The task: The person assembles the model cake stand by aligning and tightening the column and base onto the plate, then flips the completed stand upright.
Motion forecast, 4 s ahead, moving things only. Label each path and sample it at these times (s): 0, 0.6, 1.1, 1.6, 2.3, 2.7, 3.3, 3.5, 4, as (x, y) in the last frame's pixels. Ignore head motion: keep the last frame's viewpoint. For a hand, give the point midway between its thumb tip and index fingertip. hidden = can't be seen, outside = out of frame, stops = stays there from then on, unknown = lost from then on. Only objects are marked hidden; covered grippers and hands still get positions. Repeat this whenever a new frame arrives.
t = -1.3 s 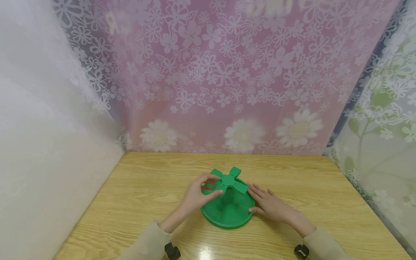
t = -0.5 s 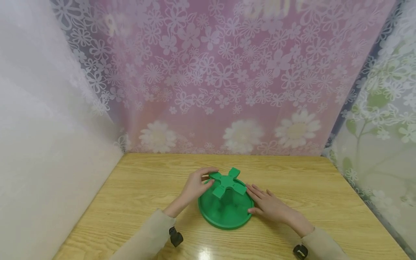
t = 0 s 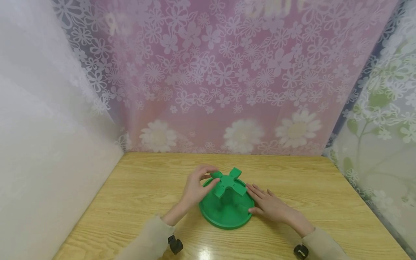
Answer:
left hand: (224, 176) (223, 184) (220, 173) (225, 183) (221, 179) (222, 172) (228, 191) (224, 187) (219, 173)

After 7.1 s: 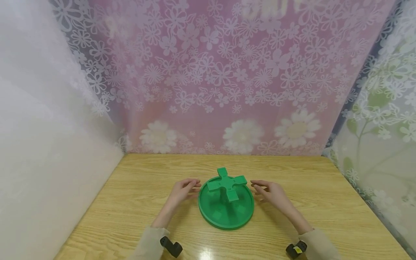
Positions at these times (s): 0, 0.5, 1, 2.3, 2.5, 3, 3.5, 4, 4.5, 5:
green cross-shaped stand base: (227, 183) (227, 183) (226, 183) (225, 177) (225, 175) (223, 167) (221, 159) (224, 151) (226, 145) hidden
green round plate with column: (226, 205) (226, 205) (225, 204) (226, 199) (226, 196) (226, 191) (224, 186) (225, 181) (226, 171) (226, 177)
left hand: (202, 180) (200, 187) (205, 195) (205, 192) (205, 189) (203, 182) (201, 177) (201, 172) stops
right hand: (256, 183) (256, 190) (251, 196) (254, 189) (254, 186) (255, 178) (252, 178) (255, 177) (258, 174) (259, 170)

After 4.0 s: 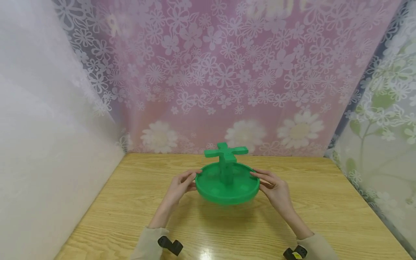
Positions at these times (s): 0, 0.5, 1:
green round plate with column: (228, 183) (229, 172) (230, 179)
right hand: (258, 179) (261, 176) (262, 171)

